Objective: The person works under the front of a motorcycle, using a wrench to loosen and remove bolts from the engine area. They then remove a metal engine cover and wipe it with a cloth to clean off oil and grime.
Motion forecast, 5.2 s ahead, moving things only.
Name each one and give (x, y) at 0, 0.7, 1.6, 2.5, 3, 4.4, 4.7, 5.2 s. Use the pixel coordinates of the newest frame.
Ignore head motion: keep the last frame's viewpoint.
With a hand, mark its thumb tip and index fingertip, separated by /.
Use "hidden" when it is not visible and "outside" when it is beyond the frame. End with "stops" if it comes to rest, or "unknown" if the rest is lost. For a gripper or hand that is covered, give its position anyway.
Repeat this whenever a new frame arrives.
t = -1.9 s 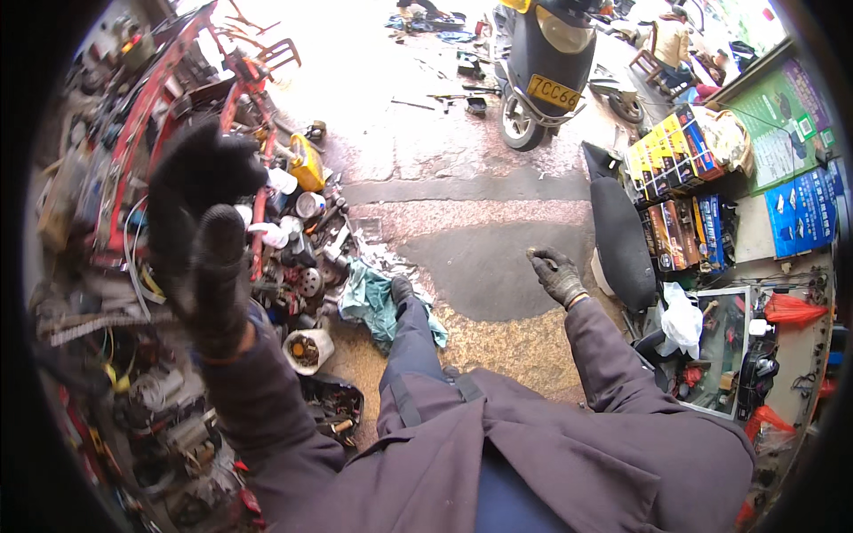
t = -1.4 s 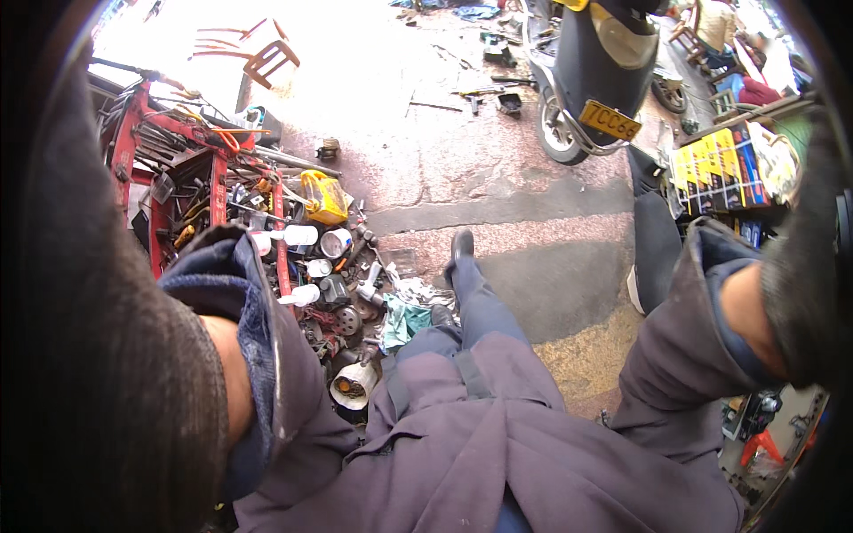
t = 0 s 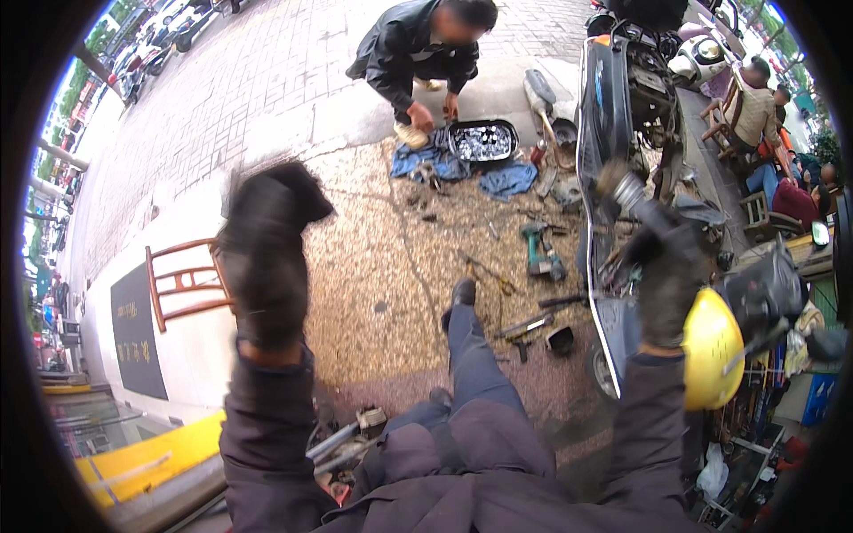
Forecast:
small paintbrush with grey handle: (642, 208) (536, 158) (500, 150) (500, 149) (502, 147) (502, 142) (501, 136) (497, 135)
finned metal cylinder head: (424, 175) (424, 175) (424, 175) (424, 175) (427, 175) (474, 130) stops
left hand: (257, 206)/(294, 177) (400, 169)/(402, 174) (459, 168)/(455, 171) (414, 169)/(399, 169) (423, 179)/(418, 180) (467, 129)/(465, 130) stops
right hand: (686, 233)/(667, 206) (530, 153)/(527, 160) (500, 148)/(501, 152) (504, 147)/(503, 149) (502, 147)/(503, 148) (499, 141)/(501, 141) stops

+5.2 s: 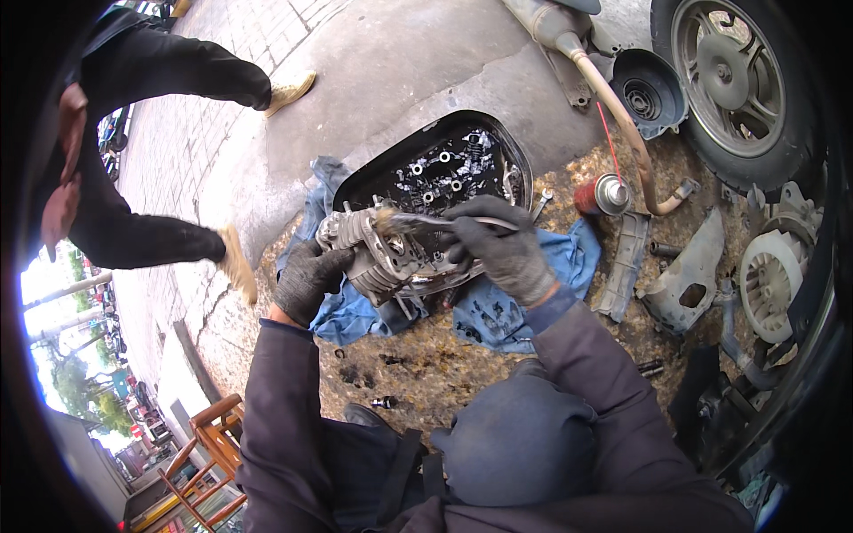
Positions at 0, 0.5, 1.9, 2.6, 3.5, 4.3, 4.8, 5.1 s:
small paintbrush with grey handle: (443, 223) (437, 218) (427, 219) (443, 217) (459, 211) (489, 206) (443, 192) (443, 197)
finned metal cylinder head: (369, 251) (377, 248) (364, 225) (370, 218) (367, 223) (370, 232) (384, 238) (384, 237)
left hand: (349, 253)/(350, 242) (350, 252)/(353, 252) (356, 252)/(355, 238) (363, 257)/(362, 238) (357, 252)/(358, 233) (344, 250)/(351, 238) (360, 256)/(366, 250) (360, 251)/(369, 237)
right hand: (455, 221)/(450, 216) (454, 219)/(450, 218) (440, 218)/(437, 213) (442, 225)/(441, 221) (452, 223)/(449, 218) (481, 206)/(481, 200) (449, 201)/(444, 193) (449, 209)/(448, 206)

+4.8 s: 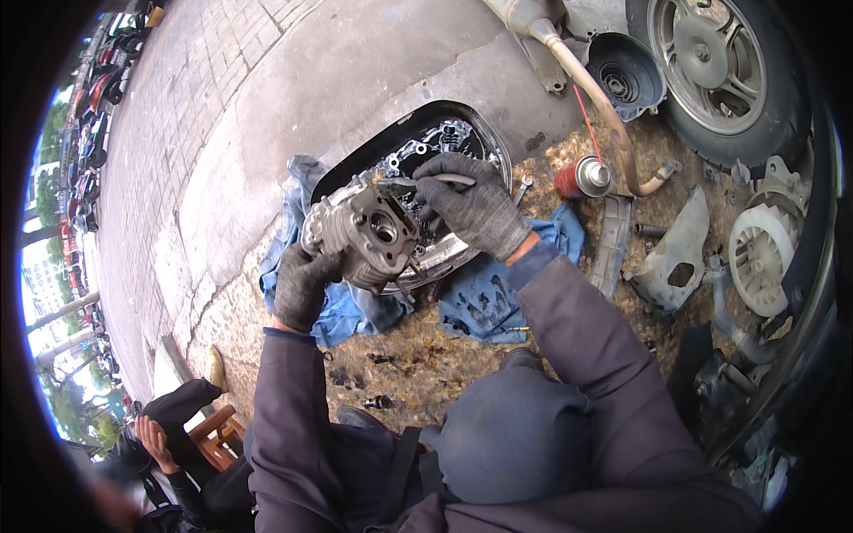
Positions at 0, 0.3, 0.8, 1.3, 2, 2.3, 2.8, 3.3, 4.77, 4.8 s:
small paintbrush with grey handle: (420, 183) (420, 188) (433, 198) (450, 190) (450, 159) (423, 167) (377, 184) (480, 164) (397, 227) (402, 222)
finned metal cylinder head: (363, 235) (363, 233) (356, 229) (362, 224) (366, 209) (384, 236) (384, 227) (405, 213) (352, 225) (350, 227)
left hand: (339, 254)/(346, 248) (339, 249)/(348, 234) (337, 246)/(342, 232) (331, 232)/(342, 221) (338, 231)/(330, 239) (321, 222)/(330, 223) (385, 232)/(370, 215) (402, 225)/(379, 190) (300, 232)/(309, 243) (300, 232)/(309, 244)
right hand: (426, 192)/(421, 184) (427, 199)/(425, 197) (442, 201)/(440, 203) (454, 189)/(452, 191) (424, 156)/(433, 165) (393, 164)/(410, 163) (363, 185)/(372, 189) (487, 156)/(484, 157) (398, 223)/(391, 226) (399, 222)/(392, 226)

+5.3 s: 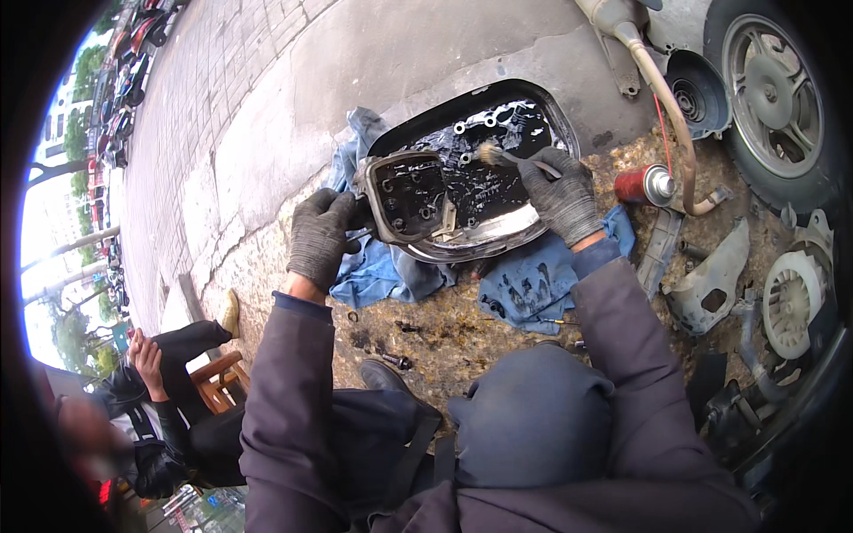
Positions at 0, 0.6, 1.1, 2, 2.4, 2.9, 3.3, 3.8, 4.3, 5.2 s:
small paintbrush with grey handle: (517, 161) (510, 188) (450, 179) (539, 181) (465, 196) (441, 192) (460, 210) (529, 197) (515, 195) (487, 190)
left hand: (349, 194)/(356, 204) (343, 190)/(348, 196) (348, 190)/(353, 200) (346, 186)/(347, 191) (353, 187)/(357, 190) (353, 186)/(357, 191) (354, 186)/(356, 191) (354, 191)/(356, 197) (366, 187)/(369, 191) (396, 202)/(383, 175)
right hand: (520, 161)/(528, 169) (510, 182)/(510, 181) (457, 179)/(449, 175) (526, 182)/(532, 179) (455, 193)/(453, 186) (449, 199)/(446, 190) (464, 207)/(463, 205) (519, 191)/(523, 182) (469, 207)/(471, 193) (481, 186)/(481, 188)

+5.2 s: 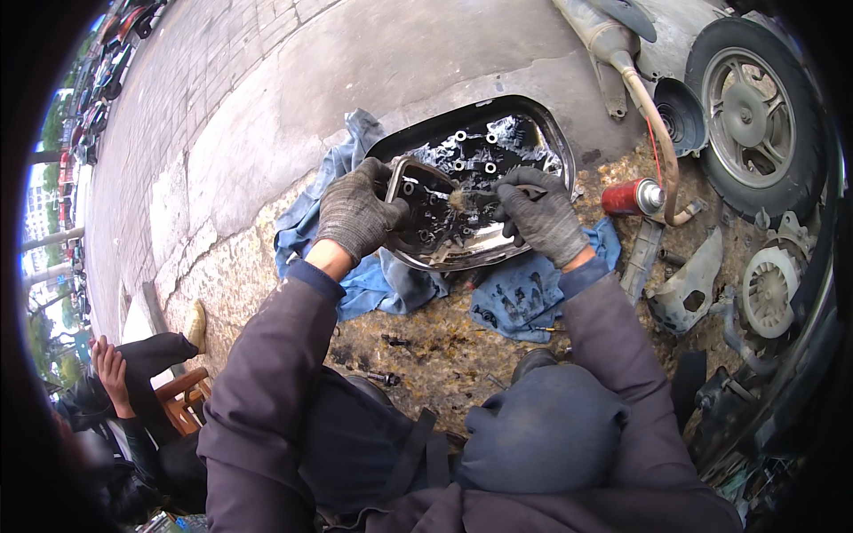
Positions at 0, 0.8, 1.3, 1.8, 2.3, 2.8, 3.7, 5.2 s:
small paintbrush with grey handle: (494, 197) (479, 205) (488, 200) (465, 212) (485, 198) (462, 213) (446, 221) (444, 212)
finned metal cylinder head: (424, 208) (419, 212) (415, 212) (411, 205) (414, 217) (418, 215) (417, 222) (416, 228)
left hand: (402, 206)/(386, 179) (400, 210)/(385, 188) (391, 205)/(379, 189) (382, 201)/(373, 185) (385, 210)/(376, 193) (389, 210)/(379, 192) (395, 209)/(386, 197) (380, 204)/(380, 209)
right hand: (489, 193)/(488, 195) (482, 199)/(482, 198) (492, 193)/(496, 202) (475, 199)/(473, 203) (489, 184)/(493, 195) (477, 196)/(479, 199) (456, 215)/(455, 217) (450, 204)/(444, 205)

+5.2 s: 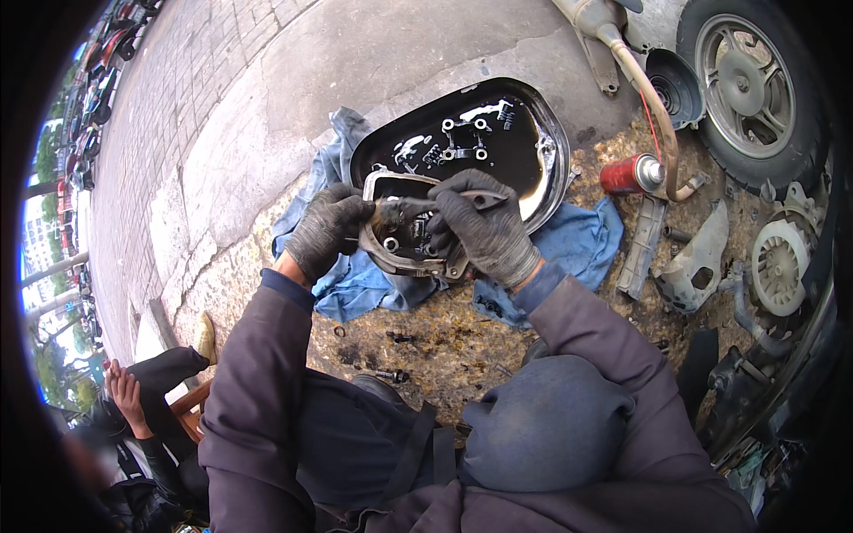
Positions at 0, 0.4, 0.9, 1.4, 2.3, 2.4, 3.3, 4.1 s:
small paintbrush with grey handle: (433, 205) (435, 195) (442, 198) (464, 194) (477, 181) (503, 188) (450, 195) (473, 220)
left hand: (368, 202)/(369, 208) (380, 205)/(377, 203) (382, 211)/(365, 199) (394, 214)/(368, 201) (395, 221)/(366, 203) (391, 219)/(365, 201) (388, 212)/(365, 192) (384, 207)/(364, 187)
right hand: (438, 196)/(433, 197) (434, 191)/(430, 188) (437, 210)/(432, 193) (460, 204)/(459, 193) (487, 182)/(481, 180) (499, 179)/(493, 178) (450, 207)/(447, 193) (472, 225)/(466, 220)

